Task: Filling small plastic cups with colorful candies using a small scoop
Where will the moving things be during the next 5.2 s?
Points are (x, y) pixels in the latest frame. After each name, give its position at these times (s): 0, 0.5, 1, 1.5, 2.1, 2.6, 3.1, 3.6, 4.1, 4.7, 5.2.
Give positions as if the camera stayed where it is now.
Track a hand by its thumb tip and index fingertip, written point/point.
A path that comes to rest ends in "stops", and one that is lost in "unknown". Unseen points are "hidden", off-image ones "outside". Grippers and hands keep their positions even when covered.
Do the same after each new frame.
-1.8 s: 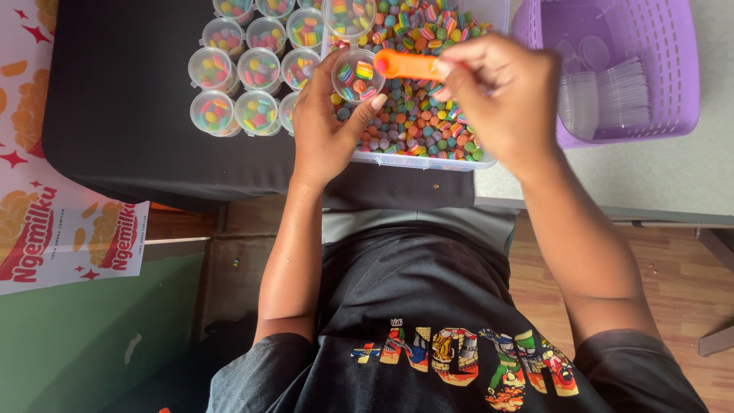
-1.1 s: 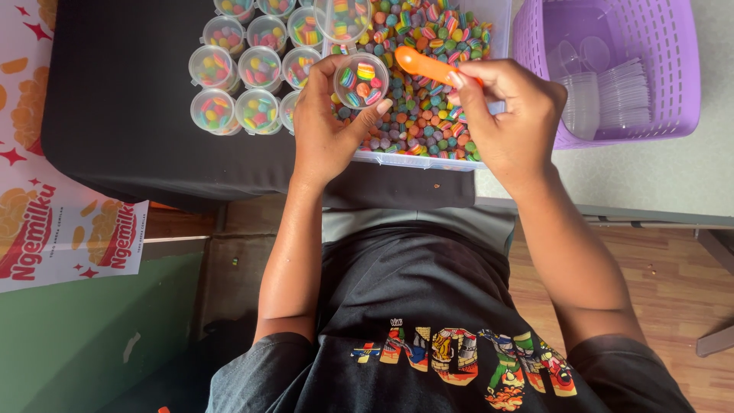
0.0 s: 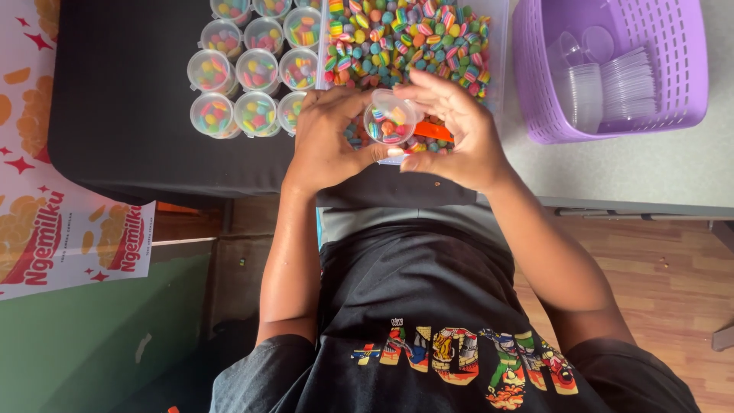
small clear plastic cup with hinged lid: (390, 119) (386, 119) (393, 125) (397, 131) (402, 135) (400, 131) (402, 133) (403, 138) (403, 135) (398, 129) (330, 95)
left hand: (399, 152)/(385, 96) (406, 155)/(388, 98) (398, 151)/(382, 93) (403, 143)/(402, 105) (413, 147)/(414, 115) (411, 148)/(406, 115) (412, 149)/(408, 116) (415, 148)/(412, 120) (418, 152)/(406, 115) (415, 144)/(407, 119) (354, 110)/(338, 70)
right hand: (403, 170)/(414, 75) (384, 149)/(381, 123) (402, 135)/(397, 119) (414, 133)/(409, 126) (420, 134)/(419, 121) (412, 134)/(410, 109) (411, 138)/(411, 114) (412, 140)/(410, 120) (407, 142)/(410, 117) (407, 130)/(409, 121) (398, 139)/(412, 105)

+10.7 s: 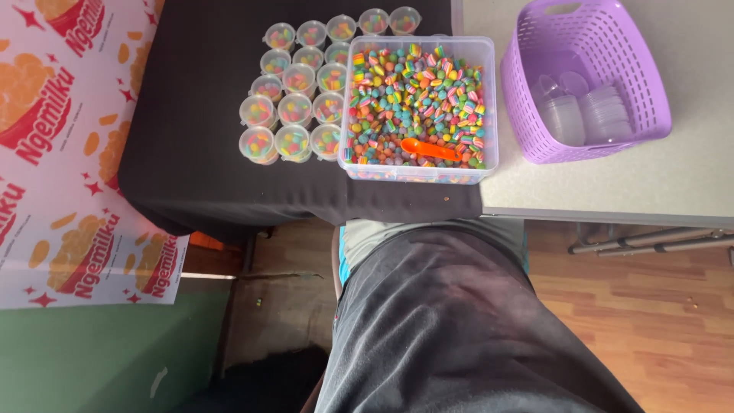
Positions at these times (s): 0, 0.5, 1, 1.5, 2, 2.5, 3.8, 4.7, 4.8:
orange plastic scoop: (430, 149) (430, 149) (430, 149) (430, 149) (430, 149) (430, 149) (430, 153) (398, 136) (397, 134)
small clear plastic cup with hinged lid: hidden hidden hidden hidden hidden hidden (380, 105) (367, 98) (366, 98)

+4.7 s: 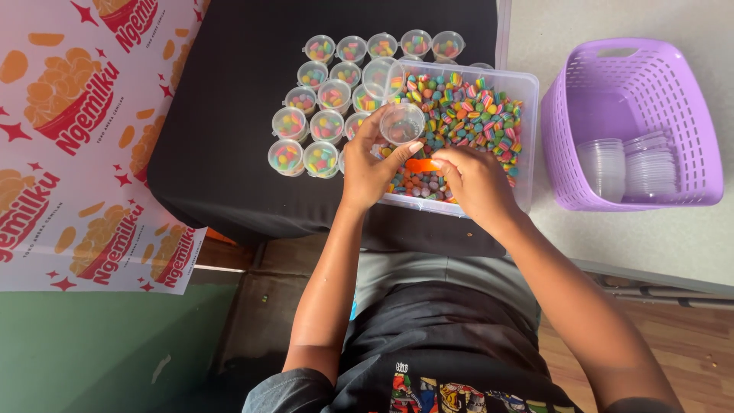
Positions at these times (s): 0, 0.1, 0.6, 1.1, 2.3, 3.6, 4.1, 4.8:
orange plastic scoop: (429, 165) (428, 164) (416, 159) (422, 156) (459, 150) (444, 160) stops
small clear plastic cup with hinged lid: (401, 124) (401, 124) (400, 122) (399, 123) (430, 149) stops
left hand: (420, 146)/(391, 103) (420, 146)/(389, 103) (417, 145)/(386, 103) (418, 145)/(387, 104) (439, 178)/(425, 130) stops
right hand: (439, 158)/(433, 156) (439, 157)/(433, 156) (425, 157)/(420, 160) (427, 150)/(420, 150) (470, 149)/(467, 141) (460, 158)/(445, 153) (459, 156)/(441, 153) (463, 154)/(447, 153)

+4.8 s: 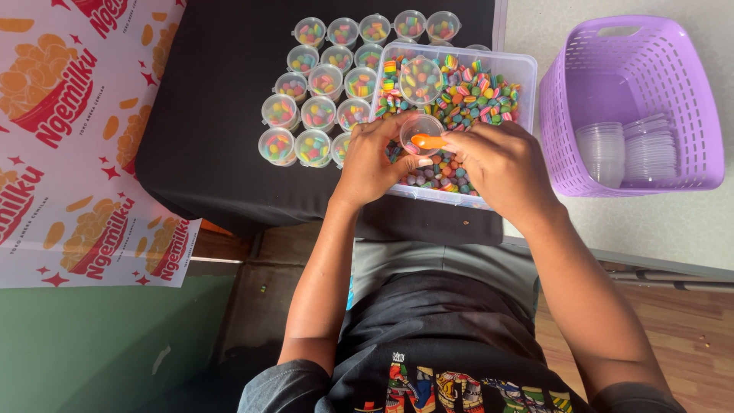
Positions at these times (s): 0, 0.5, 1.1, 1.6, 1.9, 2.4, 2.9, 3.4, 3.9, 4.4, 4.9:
orange plastic scoop: (436, 142) (436, 144) (437, 142) (464, 133) (443, 155) (427, 137) (431, 136) (427, 134) (432, 133) (476, 104) (428, 114)
small clear plastic cup with hinged lid: (421, 135) (421, 134) (421, 135) (405, 118) (394, 110) (392, 110) (396, 111) (397, 111) (395, 112) (403, 116) (404, 119)
left hand: (431, 164)/(417, 118) (432, 164)/(417, 117) (431, 164)/(416, 116) (421, 141)/(397, 94) (405, 131)/(381, 87) (405, 130)/(381, 88) (407, 131)/(384, 88) (409, 131)/(385, 88) (408, 133)/(382, 86) (411, 137)/(393, 94) (413, 141)/(397, 98)
right hand: (458, 139)/(441, 138) (456, 139)/(442, 139) (454, 141)/(437, 140) (482, 131)/(472, 129) (456, 150)/(449, 144) (432, 128)/(428, 136) (438, 125)/(435, 130) (436, 122)/(434, 125) (449, 123)/(448, 123) (497, 93)/(493, 91) (434, 92)/(434, 101)

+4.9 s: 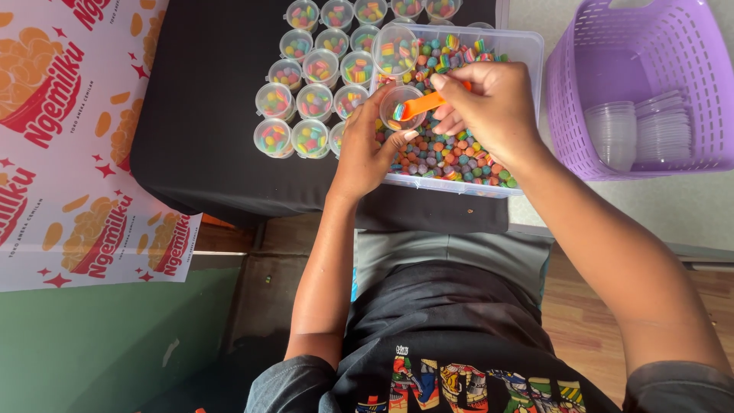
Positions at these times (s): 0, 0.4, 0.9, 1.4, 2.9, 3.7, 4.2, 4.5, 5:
orange plastic scoop: (427, 102) (414, 97) (457, 88) (473, 107) (453, 94) (422, 94) stops
left hand: (412, 131)/(394, 85) (413, 133)/(396, 89) (407, 128)/(387, 83) (399, 123)/(379, 81) (403, 124)/(382, 82) stops
right hand: (433, 79)/(432, 87) (405, 67)/(416, 91) (457, 64)/(459, 73) (477, 111)/(479, 95) (480, 87)/(472, 82) (432, 82)/(432, 84) (426, 84)/(430, 86) stops

